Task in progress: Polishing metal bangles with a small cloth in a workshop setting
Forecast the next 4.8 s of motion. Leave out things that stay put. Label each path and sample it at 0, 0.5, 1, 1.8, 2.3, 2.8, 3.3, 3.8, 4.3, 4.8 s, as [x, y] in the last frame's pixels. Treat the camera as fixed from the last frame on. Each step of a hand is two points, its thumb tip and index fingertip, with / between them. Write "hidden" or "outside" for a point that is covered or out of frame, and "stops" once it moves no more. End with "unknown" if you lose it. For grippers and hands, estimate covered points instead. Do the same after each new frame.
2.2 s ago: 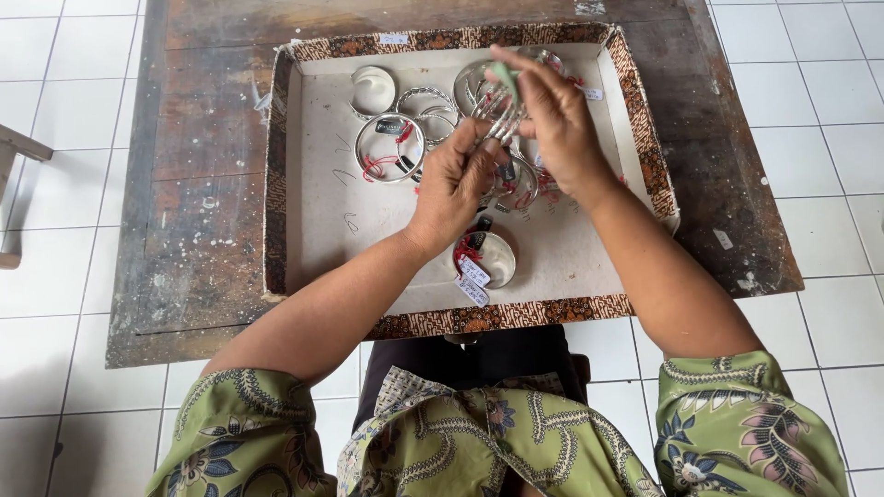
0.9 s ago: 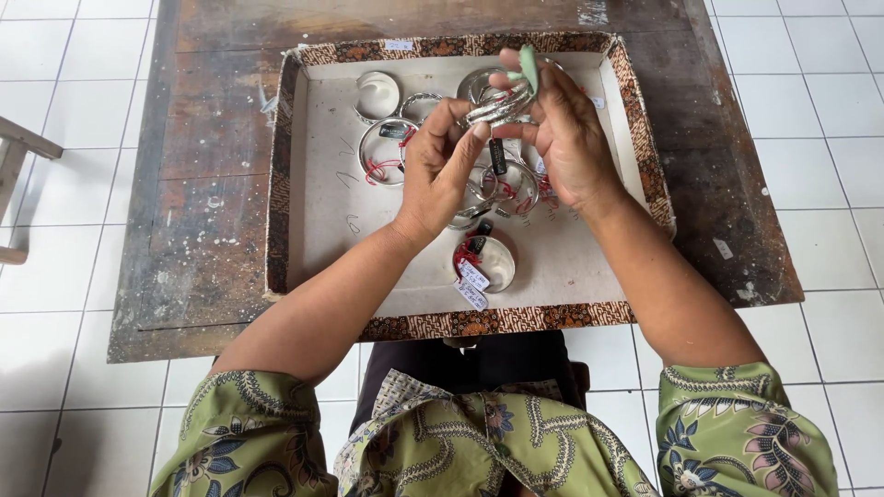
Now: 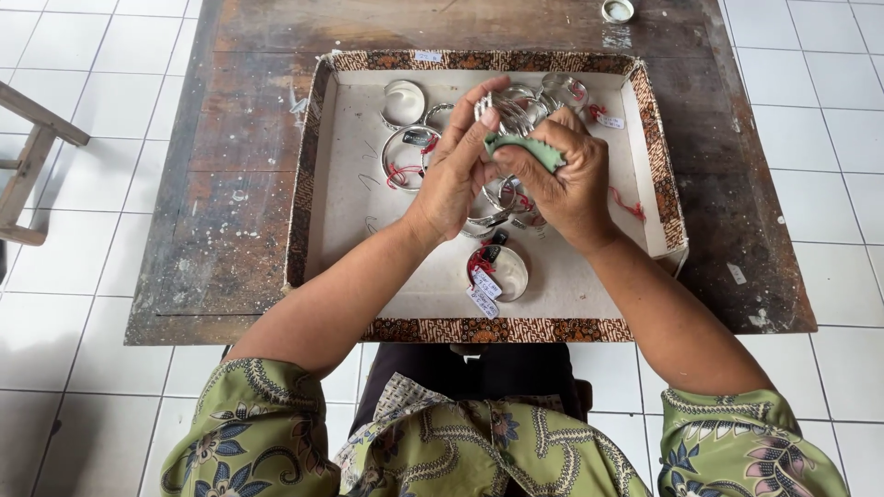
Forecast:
multi-band silver cuff bangle: [500, 113] [469, 112] [503, 121] [527, 150] [526, 166] [503, 171] [538, 144] [528, 161] [533, 149] [521, 178]
small green polishing cloth: [529, 149] [571, 101] [528, 136] [503, 134] [524, 145] [522, 147] [531, 121] [519, 156] [510, 132] [517, 119]
left hand: [493, 114]/[505, 82] [442, 76]/[473, 44] [505, 126]/[504, 77] [543, 166]/[529, 122] [557, 205]/[545, 127] [511, 110]/[541, 159] [547, 193]/[552, 98] [526, 200]/[560, 122] [542, 172]/[533, 124] [533, 146]/[531, 153]
right hand: [500, 148]/[514, 157] [555, 109]/[566, 88] [504, 140]/[509, 133] [529, 134]/[549, 135] [487, 142]/[508, 149] [525, 131]/[542, 143] [528, 115]/[565, 125] [504, 152]/[509, 126] [524, 124]/[559, 139] [540, 127]/[556, 136]

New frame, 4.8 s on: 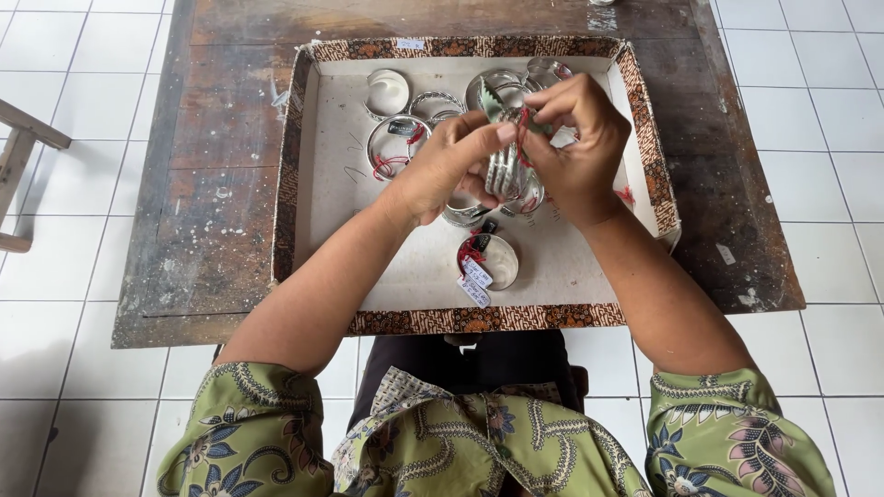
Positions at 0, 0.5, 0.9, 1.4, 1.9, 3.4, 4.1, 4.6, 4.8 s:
multi-band silver cuff bangle: [504, 166] [498, 100] [453, 64] [463, 65] [473, 74] [470, 63] [475, 79] [504, 95] [509, 98]
small green polishing cloth: [497, 105] [535, 102] [568, 69] [514, 178] [556, 85] [533, 94] [643, 24] [501, 116] [519, 112]
left hand: [514, 133]/[514, 140] [513, 143]/[493, 57] [465, 87]/[449, 24] [481, 112]/[451, 22] [488, 124]/[478, 51] [493, 111]/[461, 15] [492, 124]/[476, 28] [497, 144]/[501, 52] [509, 137]/[520, 80]
right hand: [522, 113]/[538, 122] [521, 102]/[546, 102] [574, 77]/[581, 60] [498, 169]/[486, 153] [558, 102]/[567, 65] [541, 114]/[536, 85] [641, 39]/[651, 20] [510, 120]/[519, 131] [529, 115]/[527, 106]

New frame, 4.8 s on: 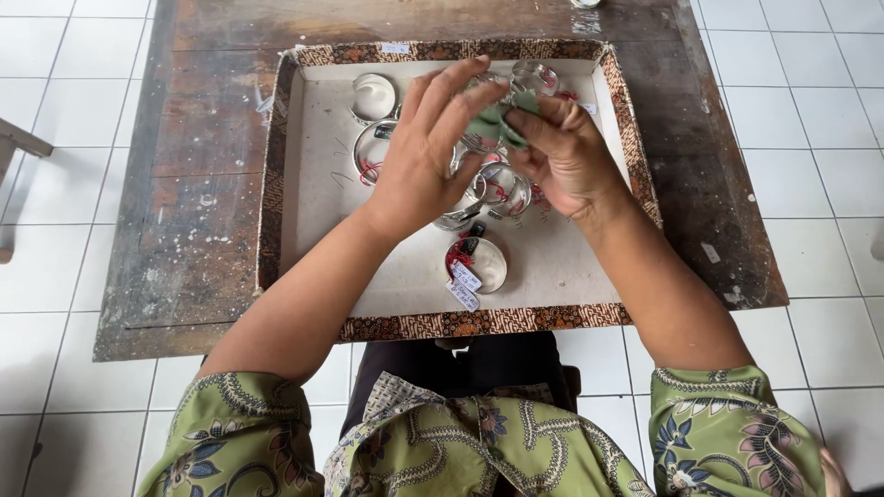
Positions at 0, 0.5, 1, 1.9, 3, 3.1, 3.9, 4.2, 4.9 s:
multi-band silver cuff bangle: [492, 105] [492, 114] [505, 140] [502, 151] [518, 131] [528, 140] [516, 123] [515, 127] [500, 149]
small green polishing cloth: [503, 119] [525, 116] [499, 105] [501, 115] [503, 98] [489, 109] [509, 83] [510, 91] [492, 101]
left hand: [493, 143]/[501, 88] [464, 106]/[480, 78] [492, 140]/[490, 150] [506, 149]/[504, 165] [514, 174]/[516, 185] [527, 188]/[523, 190] [507, 143]/[522, 144] [488, 136]/[505, 142] [499, 139]/[503, 157]
right hand: [512, 121]/[510, 112] [531, 109]/[529, 112] [511, 116]/[512, 93] [513, 129]/[495, 116] [528, 112]/[512, 107] [504, 112]/[504, 115] [546, 92]/[529, 73] [536, 93]/[525, 75] [506, 119]/[493, 102]

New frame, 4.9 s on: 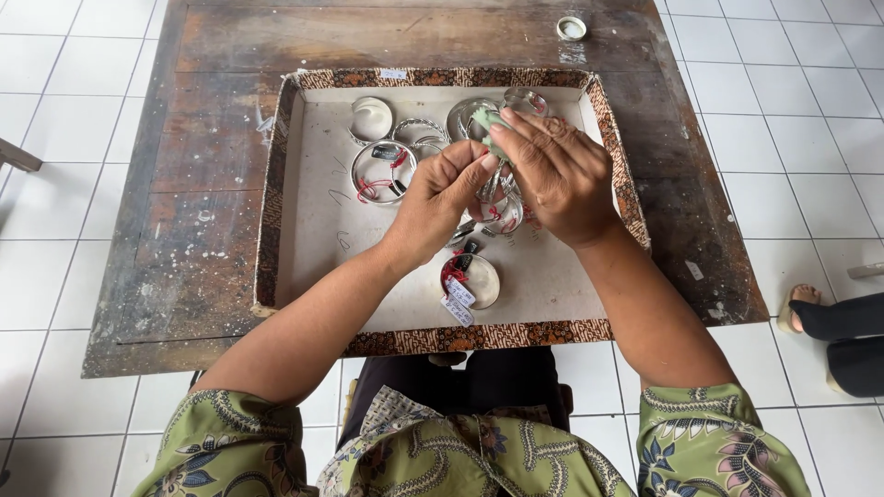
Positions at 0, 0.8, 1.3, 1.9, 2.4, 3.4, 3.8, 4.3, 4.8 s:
multi-band silver cuff bangle: [496, 168] [510, 152] [512, 148] [512, 148] [497, 161] [511, 148] [520, 157] [525, 165] [504, 140]
small green polishing cloth: [489, 124] [499, 112] [498, 109] [503, 112] [490, 125] [507, 105] [507, 120] [499, 137] [513, 112]
left hand: [495, 159]/[498, 177] [503, 174]/[510, 165] [503, 170]/[508, 182] [507, 182]/[512, 183] [497, 166]/[508, 180] [505, 171]/[512, 187] [514, 186]/[510, 212] [522, 207]/[519, 206] [491, 158]/[495, 153]
right hand: [502, 141]/[489, 125] [527, 125]/[507, 104] [526, 124]/[511, 106] [525, 121]/[510, 105] [500, 138]/[495, 126] [535, 123]/[522, 100] [537, 128]/[520, 107] [488, 142]/[477, 141] [526, 122]/[520, 98]

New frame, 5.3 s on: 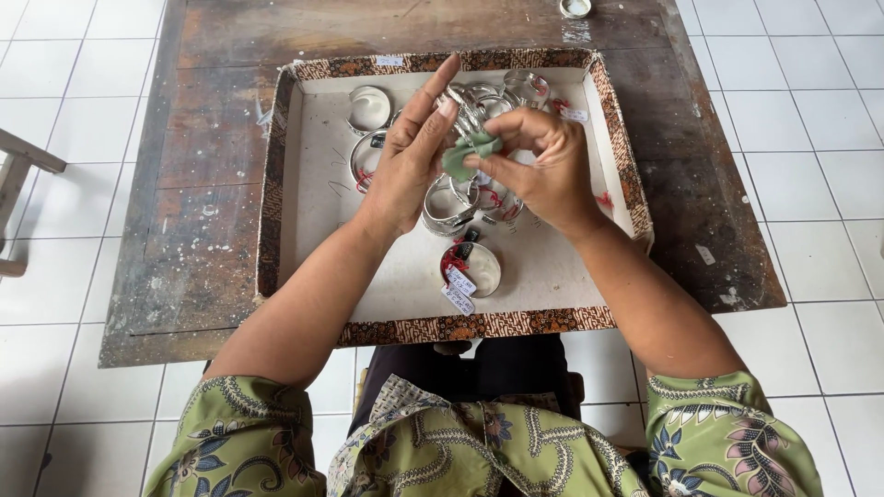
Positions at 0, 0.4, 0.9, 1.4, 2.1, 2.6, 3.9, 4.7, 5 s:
multi-band silver cuff bangle: [467, 116] [461, 114] [460, 108] [451, 123] [467, 125] [490, 120] [514, 141] [514, 134] [509, 134]
small green polishing cloth: [468, 153] [510, 111] [475, 157] [457, 171] [463, 171] [514, 109] [508, 107] [500, 100] [505, 100]
left hand: [450, 107]/[454, 59] [442, 100]/[448, 72] [469, 123]/[458, 76] [427, 91]/[460, 91] [448, 112]/[456, 64] [469, 130]/[470, 133] [511, 169]/[511, 184] [505, 162]/[510, 155] [501, 159]/[506, 166]
right hand: [464, 163]/[481, 134] [519, 113]/[505, 99] [466, 148]/[467, 156] [458, 174]/[458, 156] [470, 164]/[469, 158] [520, 104]/[507, 77] [514, 122]/[498, 97] [525, 104]/[508, 89] [533, 110]/[509, 89]

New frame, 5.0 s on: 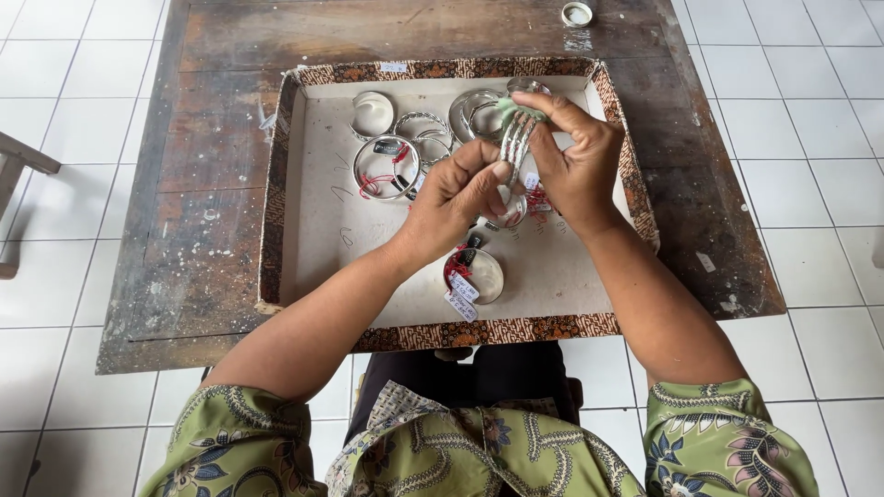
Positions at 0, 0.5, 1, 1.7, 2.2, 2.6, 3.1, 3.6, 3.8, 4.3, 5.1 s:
multi-band silver cuff bangle: [515, 144] [506, 157] [520, 140] [459, 102] [489, 119] [514, 143] [521, 152] [542, 142] [525, 151] [489, 148] [502, 163]
small green polishing cloth: [512, 110] [507, 116] [498, 113] [524, 105] [503, 127] [499, 124] [515, 115] [524, 112] [527, 114] [524, 108] [482, 151]
left hand: [507, 169]/[512, 176] [496, 158]/[498, 178] [503, 173]/[498, 190] [421, 110]/[439, 124] [457, 133]/[474, 153] [494, 172]/[492, 183] [500, 173]/[505, 116] [486, 147]/[510, 143] [493, 160]/[483, 88] [484, 153]/[491, 94] [518, 201]/[506, 120]
right hand: [540, 120]/[516, 100] [523, 113]/[510, 102] [513, 110]/[500, 102] [538, 94]/[517, 96] [501, 114]/[487, 121] [513, 118]/[510, 114] [536, 114]/[518, 97] [539, 99]/[532, 91] [536, 113]/[530, 93] [528, 105]/[528, 87] [486, 143]/[517, 140]

